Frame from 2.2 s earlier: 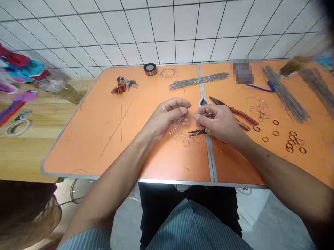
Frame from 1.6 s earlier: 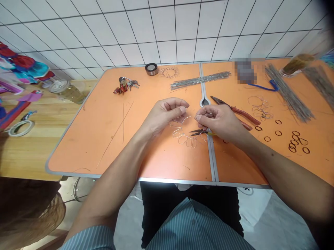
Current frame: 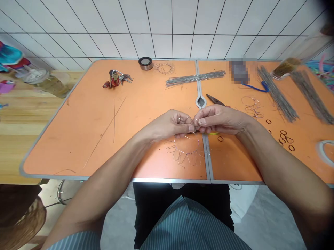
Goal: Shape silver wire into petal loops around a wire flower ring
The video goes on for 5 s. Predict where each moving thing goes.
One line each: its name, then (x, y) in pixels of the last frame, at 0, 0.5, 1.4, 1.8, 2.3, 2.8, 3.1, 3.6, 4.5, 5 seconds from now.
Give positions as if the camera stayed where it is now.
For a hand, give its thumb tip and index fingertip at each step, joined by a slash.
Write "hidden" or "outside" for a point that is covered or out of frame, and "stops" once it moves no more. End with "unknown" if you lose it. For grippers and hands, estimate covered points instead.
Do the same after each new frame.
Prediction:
silver wire flower ring with petal loops: (187, 144) (187, 142) (188, 134) (189, 134) (186, 118) (187, 123) (187, 124) (156, 91) (157, 92) (169, 99)
left hand: (200, 130)/(191, 134) (203, 127)/(186, 130) (199, 116)/(182, 124) (198, 117)/(183, 124) (185, 102)/(179, 109) (190, 110)/(183, 114) (189, 109)/(183, 114) (149, 73)/(142, 81) (144, 71)/(146, 82) (156, 79)/(157, 86)
right hand: (197, 124)/(196, 124) (193, 118)/(195, 120) (191, 112)/(191, 113) (192, 111)/(191, 113) (204, 94)/(196, 101) (193, 107)/(194, 109) (195, 107)/(196, 110) (191, 112)/(190, 114) (192, 141)/(185, 139) (188, 103)/(190, 94)

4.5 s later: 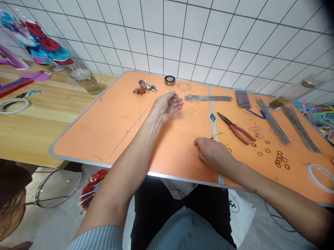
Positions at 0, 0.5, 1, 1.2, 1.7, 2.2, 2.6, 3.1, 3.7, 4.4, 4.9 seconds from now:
silver wire flower ring with petal loops: (183, 104) (192, 111) (198, 116) (201, 125) (203, 130) (202, 128) (200, 124) (198, 120) (194, 118) (193, 111) (195, 110)
left hand: (177, 87)/(176, 95) (185, 95)/(185, 99) (194, 104)/(192, 106) (202, 112)/(199, 115) (205, 120)/(202, 121) (202, 117)/(200, 119) (198, 114)/(197, 116) (196, 111)/(195, 112) (192, 108)/(192, 109) (191, 103)/(188, 105) (190, 104)/(189, 105)
right hand: (205, 149)/(197, 146) (210, 116)/(210, 110) (213, 109)/(213, 112) (221, 104)/(218, 110) (215, 115)/(216, 119) (214, 116)/(216, 121) (212, 118)/(215, 123) (212, 118)/(214, 122) (208, 121)/(213, 127) (202, 124)/(206, 130) (202, 124)/(205, 129)

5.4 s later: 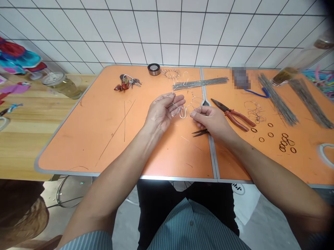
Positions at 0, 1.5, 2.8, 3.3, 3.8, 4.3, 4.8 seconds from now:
silver wire flower ring with petal loops: (184, 96) (187, 93) (186, 91) (186, 91) (190, 88) (184, 87) (156, 78)
left hand: (175, 95)/(174, 95) (180, 100)/(178, 100) (182, 102)/(180, 102) (186, 103)/(183, 103) (189, 105)/(187, 101) (181, 93)/(177, 95) (157, 80)/(155, 81)
right hand: (189, 113)/(194, 119) (187, 111)/(194, 116) (187, 111)/(193, 118) (186, 113)/(194, 118) (190, 110)/(197, 116) (189, 114)/(192, 115) (193, 140)/(188, 139)

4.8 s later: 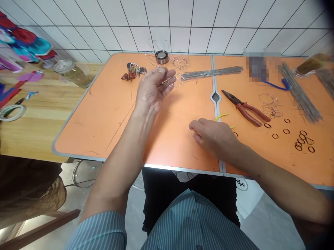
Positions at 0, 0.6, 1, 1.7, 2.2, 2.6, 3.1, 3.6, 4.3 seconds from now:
silver wire flower ring with petal loops: (165, 66) (185, 83) (181, 82) (177, 79) (178, 83) (182, 85) (187, 93) (184, 92) (183, 90)
short straight silver wire piece: (194, 134) (194, 134) (194, 134) (194, 134) (196, 122) (198, 112) (201, 98) (200, 88) (192, 87)
left hand: (166, 68)/(164, 69) (185, 80)/(182, 83) (179, 76)/(180, 79) (175, 70)/(175, 71) (178, 75)/(178, 80) (179, 80)/(183, 77) (191, 98)/(192, 84) (186, 82)/(191, 87) (192, 87)/(187, 90)
right hand: (201, 133)/(195, 132) (202, 138)/(194, 134) (204, 126)/(199, 128) (211, 138)/(205, 137) (212, 140)/(204, 137) (216, 131)/(213, 126) (205, 109)/(203, 100) (208, 104)/(204, 92) (199, 99)/(192, 89)

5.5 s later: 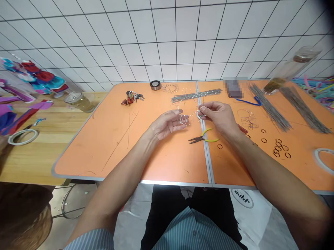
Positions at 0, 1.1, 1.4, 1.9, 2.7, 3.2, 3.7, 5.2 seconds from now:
silver wire flower ring with petal loops: (188, 111) (183, 120) (184, 119) (185, 126) (189, 136) (190, 134) (191, 135) (189, 129)
left hand: (182, 111)/(183, 113) (180, 116)/(178, 113) (178, 113)/(175, 110) (180, 118)/(179, 117) (191, 123)/(190, 125) (192, 121)/(188, 127) (193, 125)/(190, 126) (188, 120)/(189, 119)
right hand: (198, 109)/(200, 109) (193, 114)/(194, 115) (194, 112)/(195, 113) (203, 113)/(201, 113) (197, 118)/(197, 120) (198, 115)/(198, 117) (196, 117)/(197, 118) (198, 114)/(195, 116)

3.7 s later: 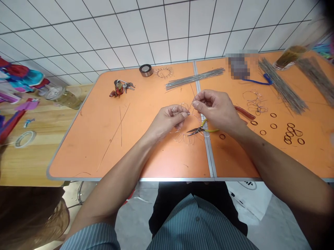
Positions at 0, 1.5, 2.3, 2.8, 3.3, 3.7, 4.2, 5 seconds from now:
silver wire flower ring with petal loops: (189, 126) (186, 119) (178, 114) stops
yellow-handled needle-nose pliers: (201, 128) (201, 128) (201, 128) (201, 128) (201, 129) (202, 129) (204, 118) (187, 108)
short straight silver wire piece: (194, 97) (192, 96) (182, 109) (180, 108) (179, 111) (182, 115) (185, 120) (185, 124)
left hand: (191, 115)/(188, 116) (184, 109)/(185, 108) (177, 101)/(172, 100) (180, 99)/(172, 100) (176, 100)/(169, 98) (178, 100)/(173, 100) (177, 100)/(171, 100) (174, 99)/(170, 97)
right hand: (193, 104)/(195, 106) (196, 101)/(192, 103) (191, 112)/(189, 118) (189, 113)/(188, 120) (211, 131)/(206, 124) (212, 131)/(214, 126) (209, 125)/(219, 124) (185, 112)/(190, 117)

